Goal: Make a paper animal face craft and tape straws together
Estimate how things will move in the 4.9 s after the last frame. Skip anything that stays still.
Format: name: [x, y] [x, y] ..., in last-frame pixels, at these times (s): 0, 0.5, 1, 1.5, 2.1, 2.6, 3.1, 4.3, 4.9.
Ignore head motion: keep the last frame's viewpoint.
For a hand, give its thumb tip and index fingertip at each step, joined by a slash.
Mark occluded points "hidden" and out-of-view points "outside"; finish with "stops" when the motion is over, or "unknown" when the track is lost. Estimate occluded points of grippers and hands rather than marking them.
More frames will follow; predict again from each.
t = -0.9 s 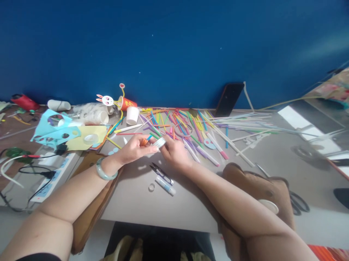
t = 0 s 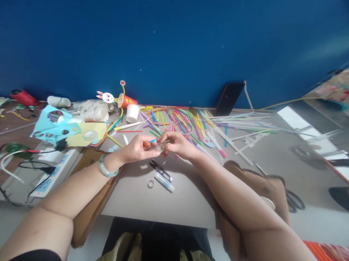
white tape roll: [159, 147] [160, 146] [158, 145] [157, 142] stops
bundle of orange and blue straws: [149, 144] [148, 142] [145, 138] [144, 136] stops
left hand: [160, 153]/[153, 152] [160, 152]/[155, 152] [158, 149]/[152, 149] [156, 142]/[149, 146] [159, 140]/[146, 146] [153, 142]/[151, 143] [151, 142]/[150, 143] [154, 140]/[152, 141] [154, 141]/[152, 143]
right hand: [160, 147]/[162, 144] [159, 146]/[163, 144] [160, 144]/[161, 141] [161, 145]/[158, 139] [158, 146]/[159, 139] [158, 145]/[158, 137] [156, 145]/[156, 137] [162, 141]/[159, 136] [160, 145]/[155, 140]

